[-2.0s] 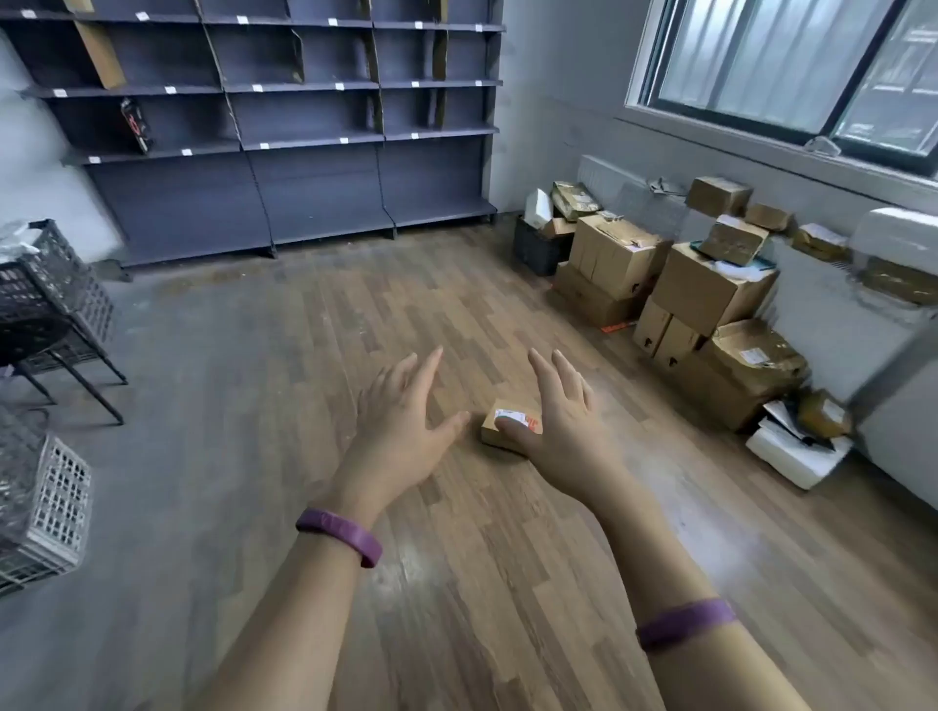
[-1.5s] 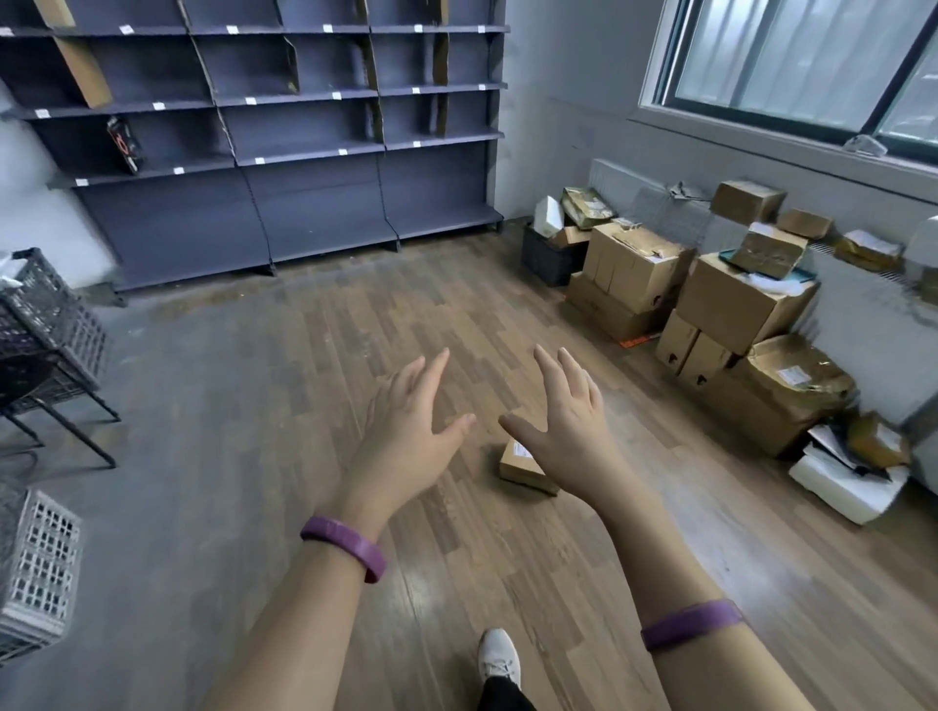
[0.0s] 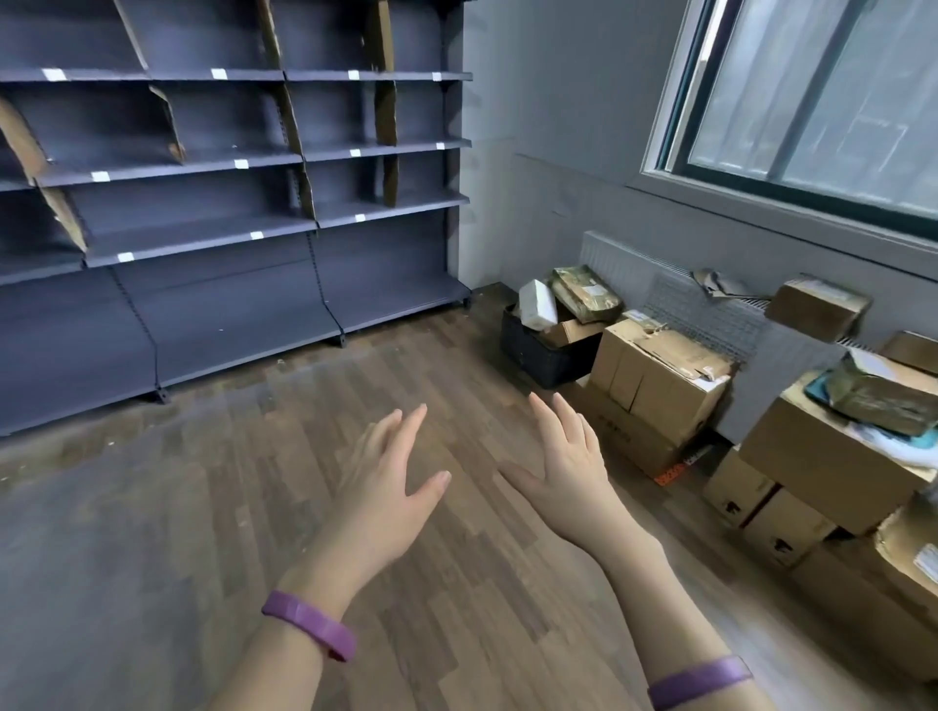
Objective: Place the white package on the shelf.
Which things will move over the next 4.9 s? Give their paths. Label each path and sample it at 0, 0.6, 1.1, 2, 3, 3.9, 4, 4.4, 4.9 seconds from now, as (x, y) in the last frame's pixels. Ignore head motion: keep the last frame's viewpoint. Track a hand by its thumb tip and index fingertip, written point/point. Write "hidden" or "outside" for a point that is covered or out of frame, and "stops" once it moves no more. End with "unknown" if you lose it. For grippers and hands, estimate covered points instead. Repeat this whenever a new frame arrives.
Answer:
white foam package: (536, 305) (536, 305) (536, 305) (536, 305) (536, 305) (539, 303) (538, 301) (542, 262) (567, 160)
left hand: (443, 466)/(419, 399) (456, 294)/(442, 264) (498, 239)/(492, 218) (518, 197)/(519, 184) (552, 216)/(557, 211) (533, 287)/(542, 283) (534, 284)/(543, 282) (539, 246)/(545, 242) (557, 155)/(555, 135)
right hand: (501, 457)/(533, 389) (497, 296)/(516, 264) (525, 255)/(542, 235) (539, 211)/(556, 199) (566, 225)/(582, 222) (529, 308)/(544, 315) (530, 305)/(544, 312) (552, 261)/(558, 262) (579, 157)/(594, 145)

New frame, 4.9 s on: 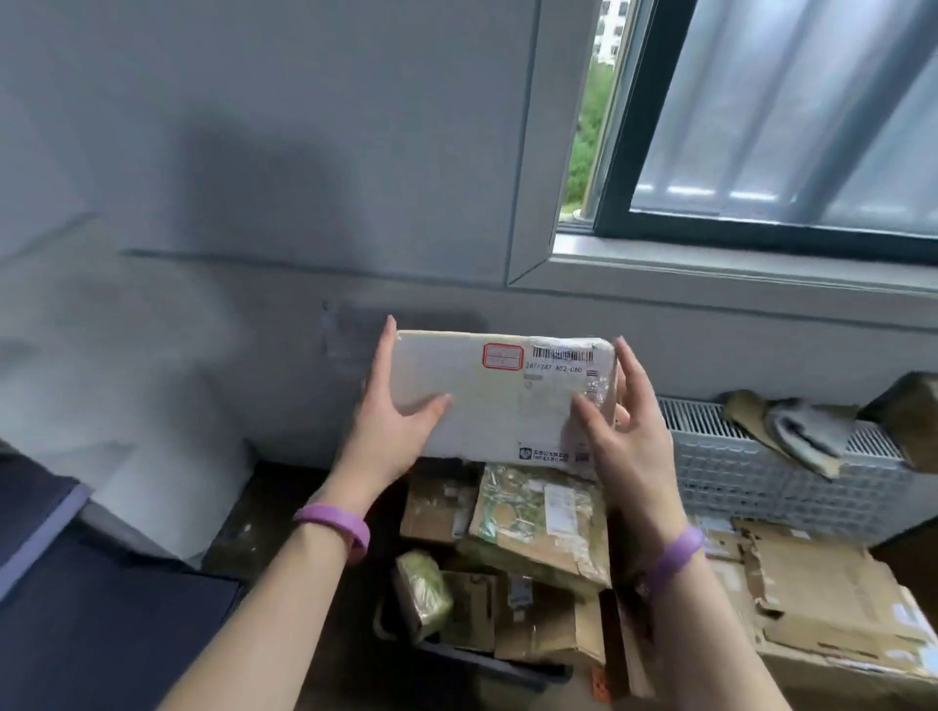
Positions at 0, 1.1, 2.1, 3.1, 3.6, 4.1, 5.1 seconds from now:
white foam package: (501, 399) outside outside hidden hidden hidden hidden
left hand: (446, 395)/(387, 318) outside unknown
right hand: (574, 397)/(618, 338) outside outside outside unknown

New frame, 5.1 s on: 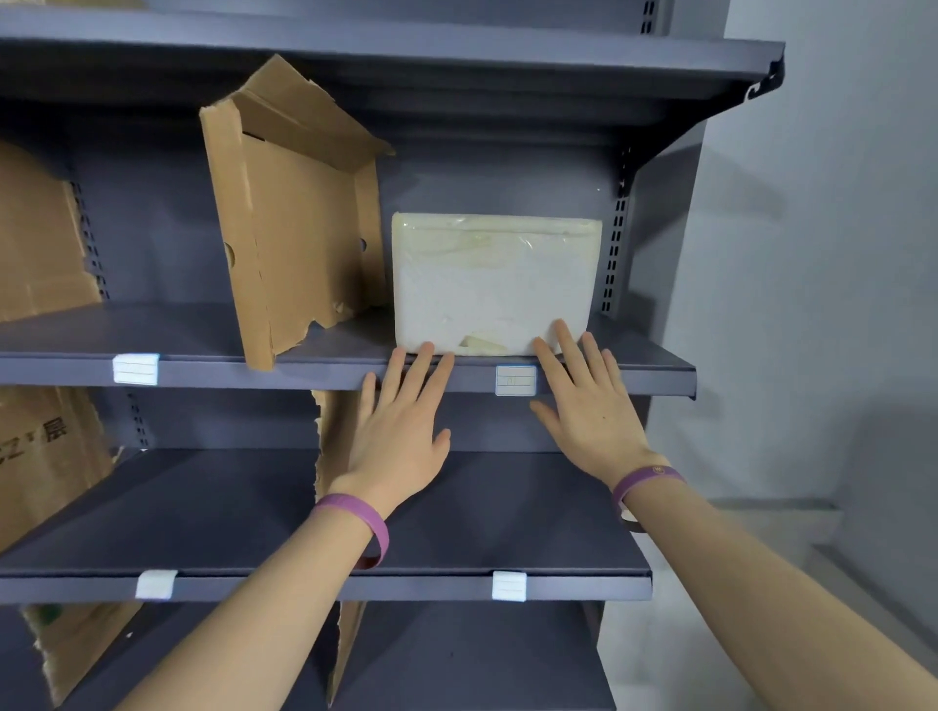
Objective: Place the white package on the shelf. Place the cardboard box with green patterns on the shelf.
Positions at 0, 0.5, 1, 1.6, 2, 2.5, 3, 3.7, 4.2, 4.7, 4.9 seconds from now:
left hand: (443, 422)/(444, 348) (586, 522)/(589, 449) outside unknown
right hand: (537, 401)/(543, 345) (644, 529)/(666, 463) unknown

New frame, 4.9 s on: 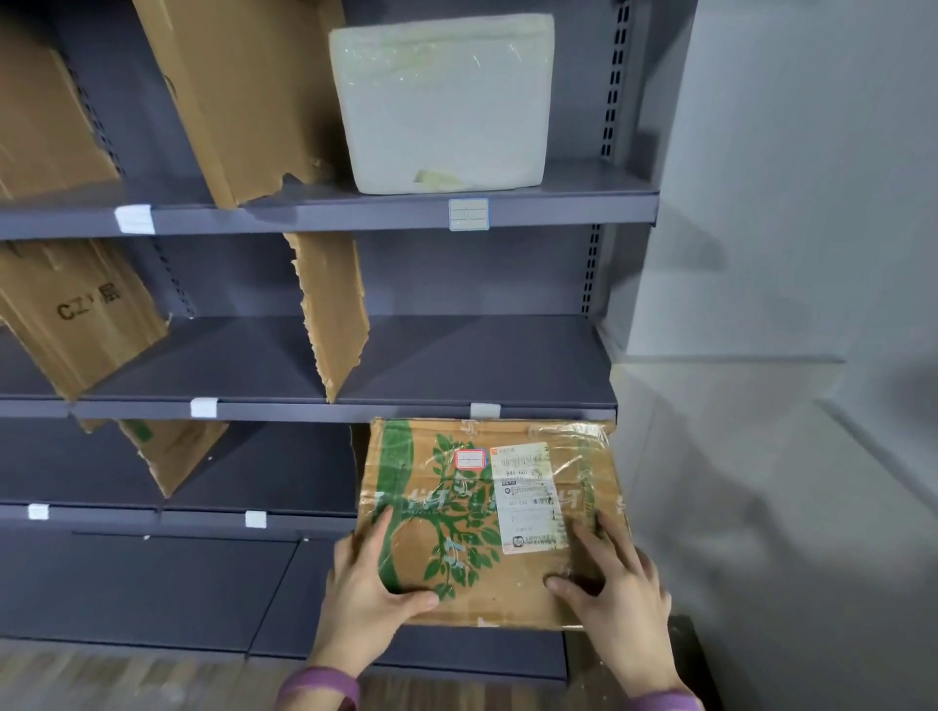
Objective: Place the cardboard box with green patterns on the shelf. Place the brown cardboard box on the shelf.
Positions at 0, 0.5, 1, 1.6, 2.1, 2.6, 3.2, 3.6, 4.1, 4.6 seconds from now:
cardboard box with green tree pattern: (491, 520) (484, 481) (480, 384) (478, 362) (476, 358) (474, 341) (491, 341) stops
left hand: (439, 597)/(389, 499) (416, 565)/(370, 470) (415, 444)/(366, 367) (423, 359)/(394, 323) (422, 466)/(421, 411) (427, 427)/(422, 375) (462, 468)/(458, 417) (596, 592)/(611, 536) outside outside
right hand: (547, 573)/(574, 515) (539, 556)/(566, 498) (533, 433)/(555, 387) (526, 352)/(540, 336) (517, 476)/(521, 418) (510, 429)/(512, 378) (538, 490)/(547, 432) (695, 669)/(741, 611) outside outside

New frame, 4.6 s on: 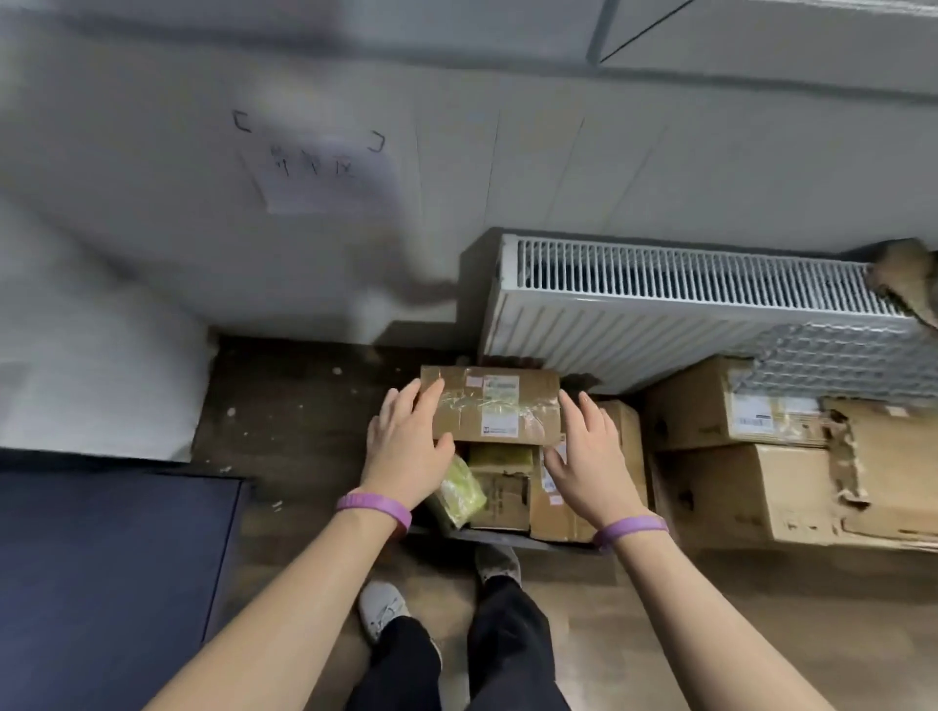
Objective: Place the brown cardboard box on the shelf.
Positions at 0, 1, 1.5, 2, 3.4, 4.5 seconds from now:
brown taped cardboard box with white label: (491, 405) (493, 400) (425, 362) outside hidden hidden
left hand: (446, 427)/(437, 373) (461, 425)/(439, 377) (381, 424)/(316, 345) unknown
right hand: (551, 443)/(563, 391) (533, 437)/(547, 385) (481, 432)/(516, 320) outside unknown

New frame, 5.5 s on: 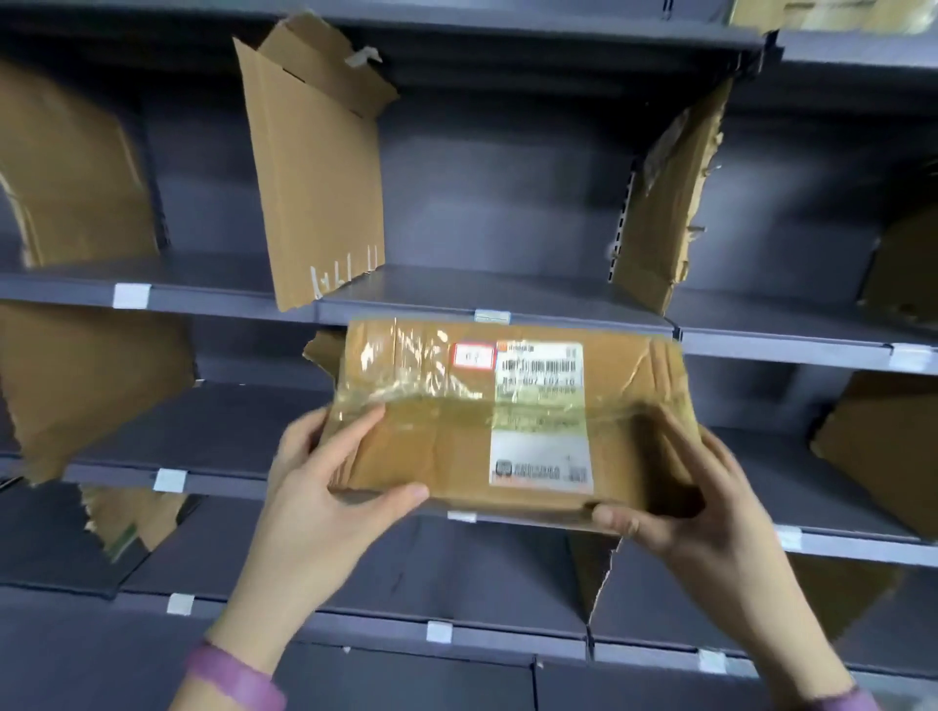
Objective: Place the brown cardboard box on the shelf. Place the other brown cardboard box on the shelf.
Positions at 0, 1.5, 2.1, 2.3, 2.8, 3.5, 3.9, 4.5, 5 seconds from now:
brown taped cardboard box with white label: (513, 421) (511, 250) (505, 245) (494, 242) hidden hidden hidden hidden hidden
left hand: (424, 505)/(394, 408) (438, 360)/(436, 294) (430, 363)/(432, 295) (472, 379)/(462, 312) outside unknown
right hand: (601, 536)/(641, 403) (565, 376)/(568, 320) (574, 384)/(567, 317) (599, 427)/(594, 362) outside unknown

